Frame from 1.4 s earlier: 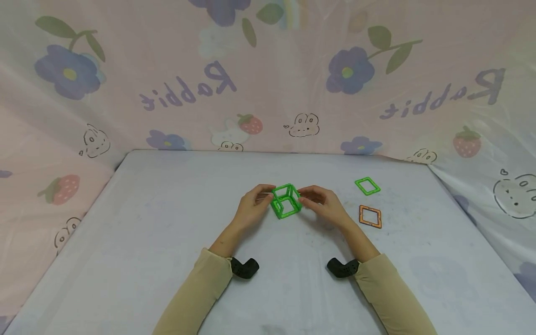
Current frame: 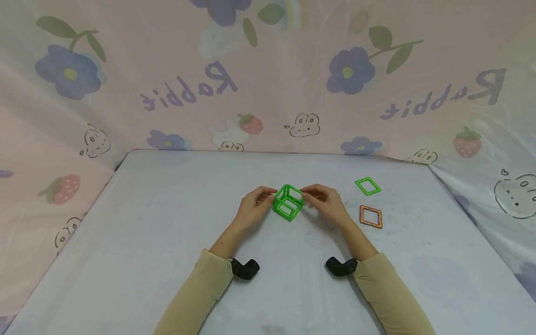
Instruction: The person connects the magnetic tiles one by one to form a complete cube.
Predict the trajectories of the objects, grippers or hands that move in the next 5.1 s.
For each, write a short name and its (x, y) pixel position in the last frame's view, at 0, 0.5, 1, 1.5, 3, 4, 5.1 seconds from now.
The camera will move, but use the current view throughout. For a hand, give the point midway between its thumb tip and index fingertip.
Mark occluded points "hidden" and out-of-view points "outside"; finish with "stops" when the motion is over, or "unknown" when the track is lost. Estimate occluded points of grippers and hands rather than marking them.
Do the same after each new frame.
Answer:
left hand: (277, 195) (278, 195) (280, 195) (286, 195) stops
right hand: (305, 195) (306, 193) (306, 193) (305, 191) (304, 189) (324, 182) (354, 175)

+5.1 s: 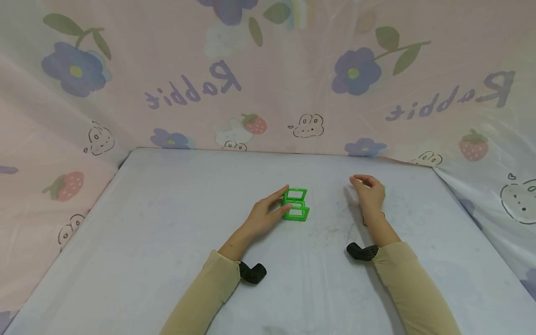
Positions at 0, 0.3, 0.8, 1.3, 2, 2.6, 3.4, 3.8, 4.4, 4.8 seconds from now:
green square magnetic tile: (371, 186) (371, 186) (371, 186) (370, 186) (365, 187) (362, 188) (350, 191) (344, 192) (337, 192) (333, 192)
right hand: (357, 177) (365, 175) (375, 178) (377, 181) (369, 185) (364, 185) (353, 186) (346, 186) (338, 186) (335, 187)

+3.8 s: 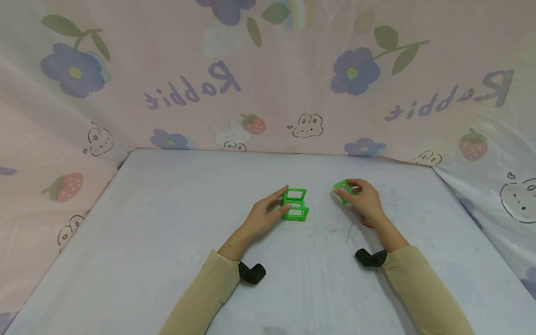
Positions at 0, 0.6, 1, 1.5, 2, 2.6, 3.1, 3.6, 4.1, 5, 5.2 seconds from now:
green square magnetic tile: (343, 192) (336, 192) (332, 192) (326, 194) (321, 198) (318, 200) (316, 202) (312, 204) stops
right hand: (346, 186) (338, 186) (335, 187) (329, 189) (327, 193) (324, 196) (321, 198) (317, 201) (315, 202) stops

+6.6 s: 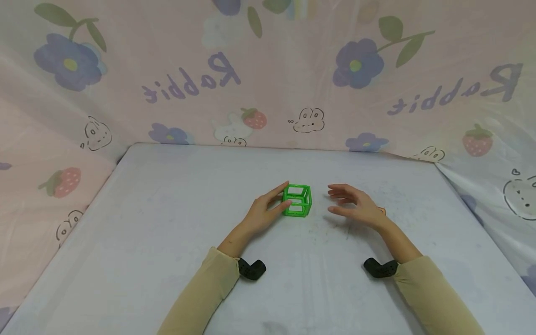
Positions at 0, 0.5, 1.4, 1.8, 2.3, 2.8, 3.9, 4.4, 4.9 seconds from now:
orange square magnetic tile: (382, 210) (382, 210) (382, 210) (382, 210) (375, 214) (375, 213) (361, 212) (353, 210) (346, 203)
right hand: (334, 199) (343, 200) (356, 205) (363, 207) (369, 212) (374, 215) (360, 213) (352, 211) (344, 205)

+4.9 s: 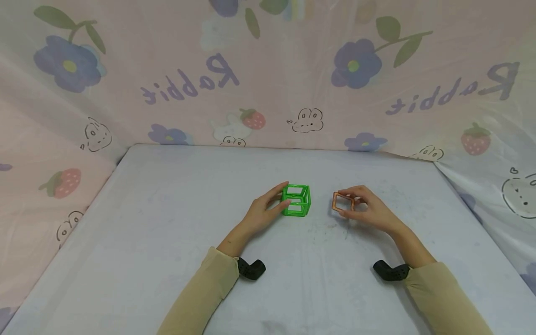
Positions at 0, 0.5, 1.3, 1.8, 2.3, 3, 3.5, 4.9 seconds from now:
orange square magnetic tile: (343, 203) (335, 198) (320, 196) (315, 204) (310, 204) (308, 205) (303, 198) (297, 192)
right hand: (343, 204) (334, 198) (322, 193) (316, 195) (318, 198) (313, 205) (308, 199) (303, 195)

